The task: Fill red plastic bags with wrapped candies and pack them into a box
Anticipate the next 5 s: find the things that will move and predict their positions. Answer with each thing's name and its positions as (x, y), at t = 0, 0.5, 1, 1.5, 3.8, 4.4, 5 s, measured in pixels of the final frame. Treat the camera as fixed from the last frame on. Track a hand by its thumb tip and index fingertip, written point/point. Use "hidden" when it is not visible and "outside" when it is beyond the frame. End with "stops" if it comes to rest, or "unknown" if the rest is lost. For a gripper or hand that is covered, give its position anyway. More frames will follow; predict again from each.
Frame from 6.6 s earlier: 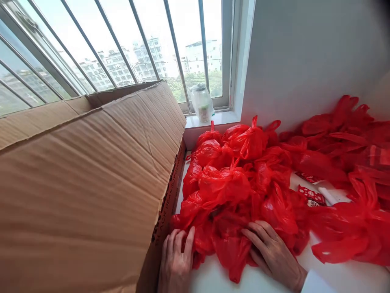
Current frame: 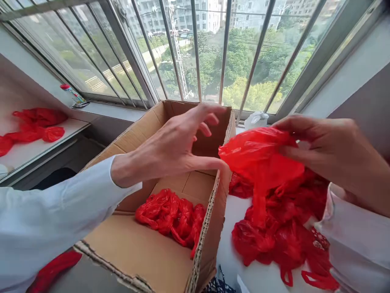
red plastic bag: (261, 159) (183, 177) (199, 189) (199, 189) hidden hidden hidden
red plastic bag: hidden (240, 180) (244, 177) (217, 138) hidden hidden hidden
red plastic bag: hidden hidden hidden hidden (240, 173) (242, 129) (185, 168)
left hand: (217, 163)/(219, 127) (186, 173)/(183, 172) (207, 169)/(204, 168) (233, 110)/(227, 110) unknown
right hand: (274, 145)/(269, 142) (250, 160)/(247, 161) (251, 170)/(248, 169) (257, 106)/(256, 85) (240, 173)/(242, 170) (249, 117)/(246, 119) (258, 174)/(253, 174)

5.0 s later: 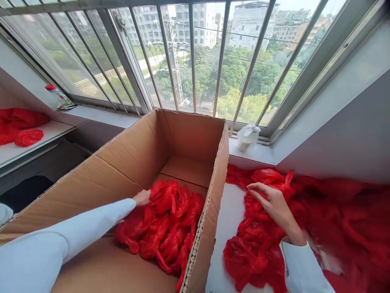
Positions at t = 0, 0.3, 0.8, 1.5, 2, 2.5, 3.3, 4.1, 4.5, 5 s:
red plastic bag: (176, 184) (163, 191) (163, 191) hidden hidden hidden hidden hidden hidden hidden
red plastic bag: (243, 259) (244, 255) (257, 256) (183, 159) (192, 178) (198, 192) hidden hidden hidden hidden
red plastic bag: hidden hidden hidden hidden hidden (260, 211) (241, 215) (200, 195) (194, 192) hidden
red plastic bag: hidden hidden hidden hidden (252, 237) (252, 237) (252, 237) (248, 242) (261, 224) (186, 147)
right hand: (252, 190)/(247, 189) (252, 258)/(244, 236) (273, 258)/(255, 245) (235, 168)/(233, 162) (252, 205)/(252, 204) (252, 217)/(254, 205) (253, 176)/(249, 164) (259, 250)/(251, 232) (275, 226)/(268, 216) (245, 148)/(245, 134)

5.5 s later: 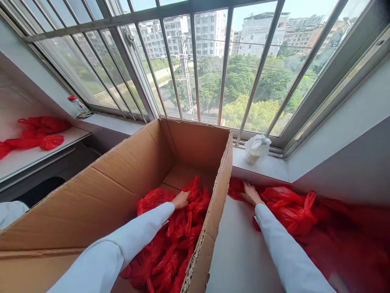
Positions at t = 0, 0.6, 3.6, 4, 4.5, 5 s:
red plastic bag: (238, 190) (253, 178) hidden hidden hidden hidden
red plastic bag: hidden hidden (274, 205) (276, 179) (186, 161) (207, 173)
left hand: (196, 201)/(195, 196) (250, 192)/(253, 151) (213, 165)/(211, 163) (249, 169)/(252, 131) (190, 149)/(187, 148) (213, 176)/(211, 173)
right hand: (239, 190)/(241, 184) (263, 162)/(256, 161) (286, 192)/(287, 191) (301, 169)/(279, 159) (258, 180)/(252, 175) (286, 218)/(284, 209)

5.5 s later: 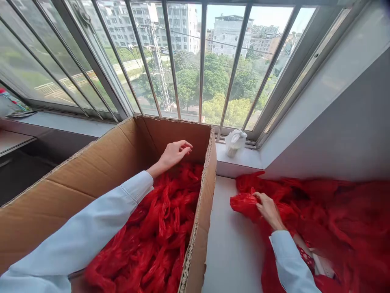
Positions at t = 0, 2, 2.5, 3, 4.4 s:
red plastic bag: (248, 182) (246, 185) (246, 219) hidden hidden
left hand: (193, 149)/(193, 149) (172, 189)/(173, 185) (124, 222)/(129, 215) (79, 267)/(91, 252) (148, 196)/(148, 191)
right hand: (256, 200)/(251, 197) (245, 184)/(248, 181) (251, 209)/(253, 208) unknown

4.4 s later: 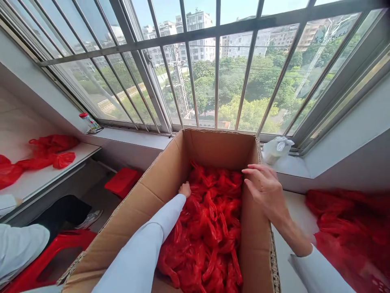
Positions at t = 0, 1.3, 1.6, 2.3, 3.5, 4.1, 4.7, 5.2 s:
large cardboard box: (192, 216) (164, 193) (182, 187) (182, 187) (182, 187) (182, 187) (182, 187) hidden
red plastic bag: hidden outside outside (343, 277) outside outside (311, 252) outside
red plastic bag: hidden outside outside outside outside outside outside (328, 255)
right hand: (245, 180)/(240, 172) (227, 243)/(247, 199) (304, 265)/(291, 253) outside/(339, 276) outside/(351, 283) outside/(344, 289) outside (361, 271)/(359, 256)

